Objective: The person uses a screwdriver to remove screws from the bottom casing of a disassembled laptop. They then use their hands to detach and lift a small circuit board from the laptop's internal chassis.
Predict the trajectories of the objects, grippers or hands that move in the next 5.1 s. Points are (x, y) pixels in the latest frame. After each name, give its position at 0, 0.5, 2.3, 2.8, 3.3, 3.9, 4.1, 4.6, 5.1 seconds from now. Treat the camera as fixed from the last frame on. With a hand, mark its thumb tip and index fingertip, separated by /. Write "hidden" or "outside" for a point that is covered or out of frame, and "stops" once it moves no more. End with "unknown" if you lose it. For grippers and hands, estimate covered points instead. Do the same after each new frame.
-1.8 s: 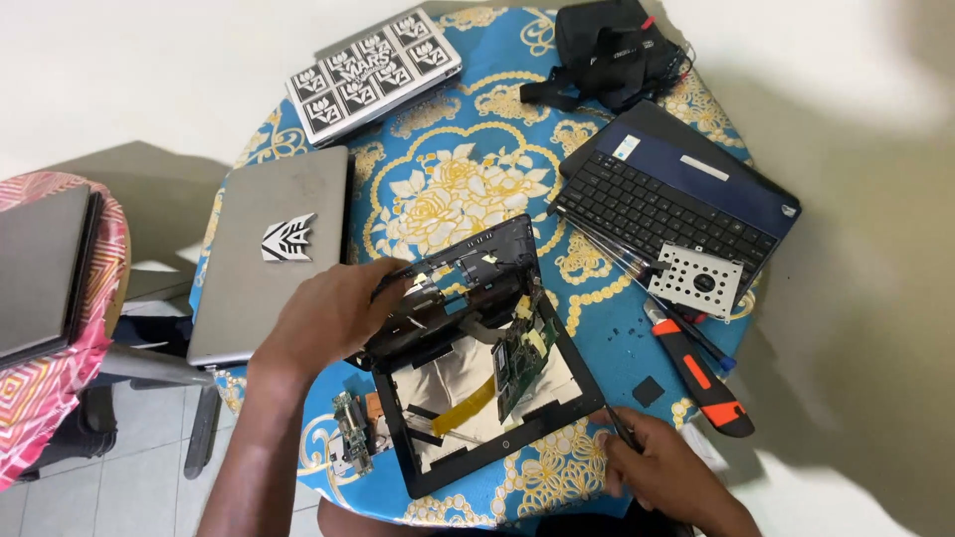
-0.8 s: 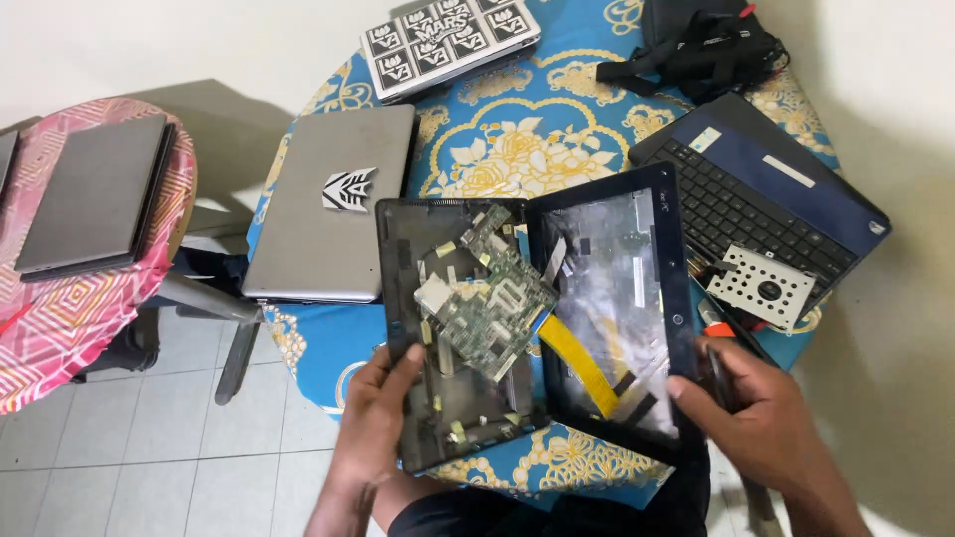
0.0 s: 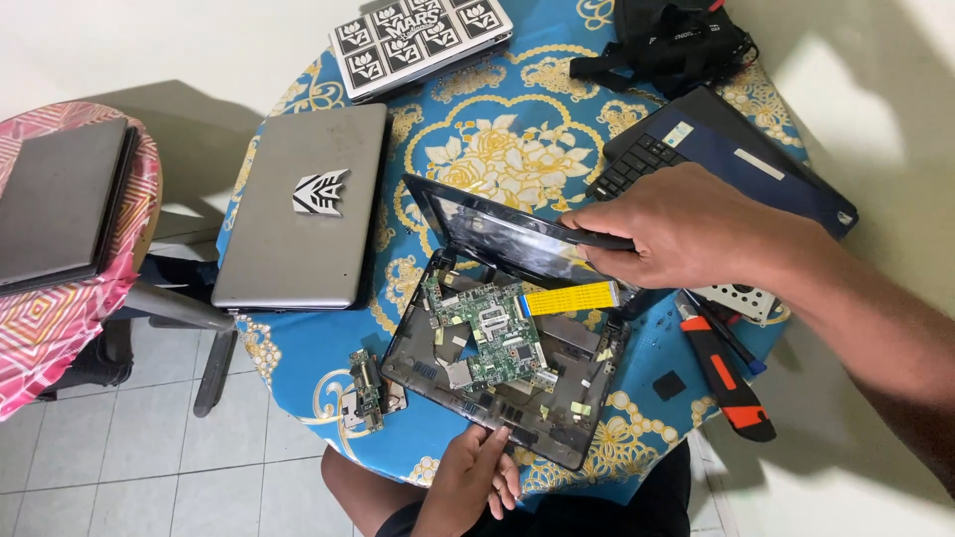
black-handled paintbrush: (612, 242) (621, 236) (441, 429) (424, 405) (435, 425) stops
orange and black utility knife: (724, 371) (724, 371) (724, 371) (724, 371) (707, 370) (752, 406) (672, 448) (616, 431) (600, 439)
left hand: (507, 430)/(510, 451) (530, 433)/(536, 407) unknown
right hand: (593, 251)/(575, 227) (598, 243)/(575, 217) outside/(439, 493) (555, 507)/(525, 457) (696, 406)/(718, 356) (769, 419)/(758, 399) (686, 465)/(689, 449) (617, 436)/(607, 413) (601, 450)/(573, 398)

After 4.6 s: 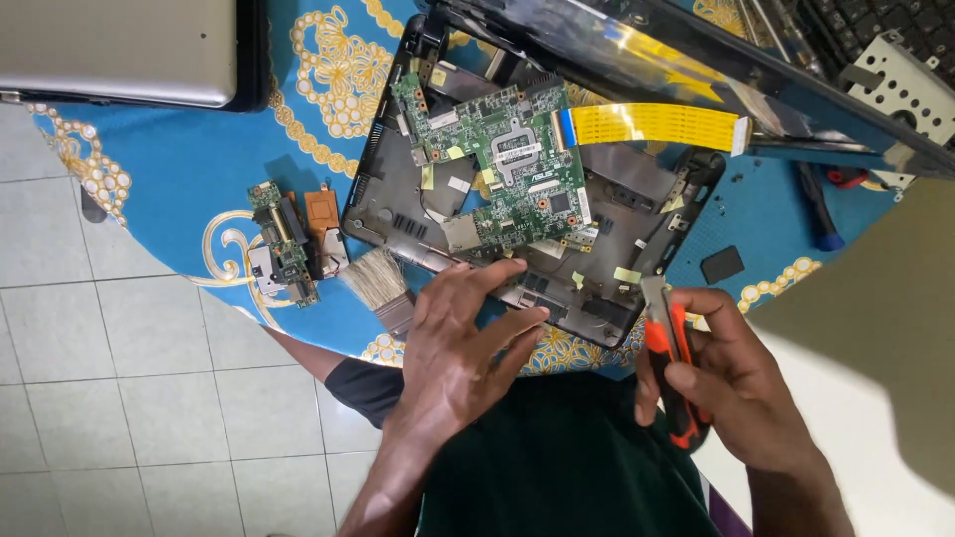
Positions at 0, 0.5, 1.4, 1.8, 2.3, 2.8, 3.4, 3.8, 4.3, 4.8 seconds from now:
orange and black utility knife: (673, 362) (637, 357) (644, 358) (639, 359) (637, 360) (642, 349) (638, 359) stops
right hand: (670, 367)/(653, 324) (629, 365)/(599, 291) (615, 358)/(598, 309) (614, 356)/(598, 305) (610, 359)/(592, 317) (614, 359)/(595, 315) (612, 355)/(593, 316) (613, 354)/(594, 311) (609, 354)/(592, 310) (609, 354)/(586, 318)

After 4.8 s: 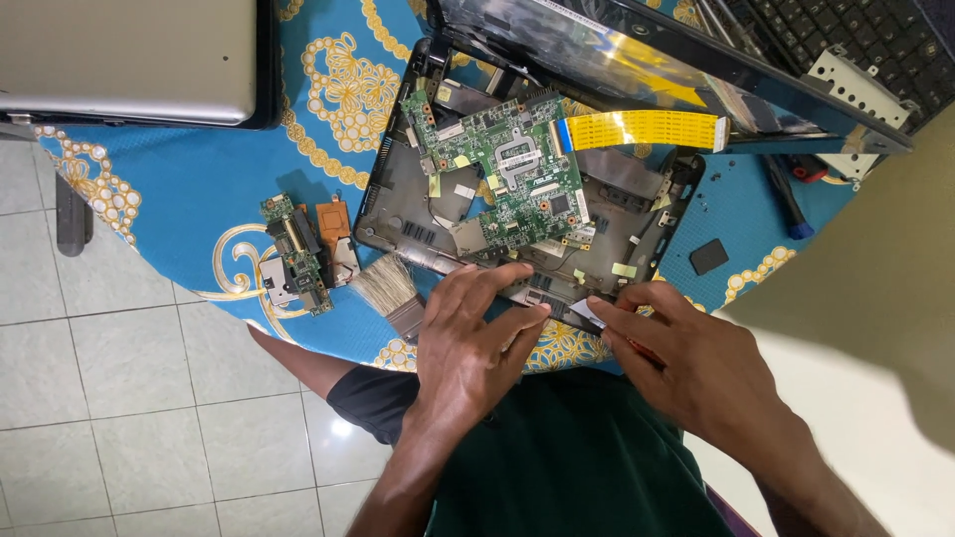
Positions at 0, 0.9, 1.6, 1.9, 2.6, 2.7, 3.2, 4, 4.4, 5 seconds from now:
orange and black utility knife: (636, 345) (638, 343) (641, 367) (638, 381) (626, 378) stops
right hand: (614, 342)/(590, 311) (615, 346)/(596, 308) (626, 363)/(595, 305) (617, 382)/(584, 325) (604, 382)/(578, 319) (603, 381)/(577, 319) (604, 381)/(577, 320) (602, 380)/(578, 320) stops

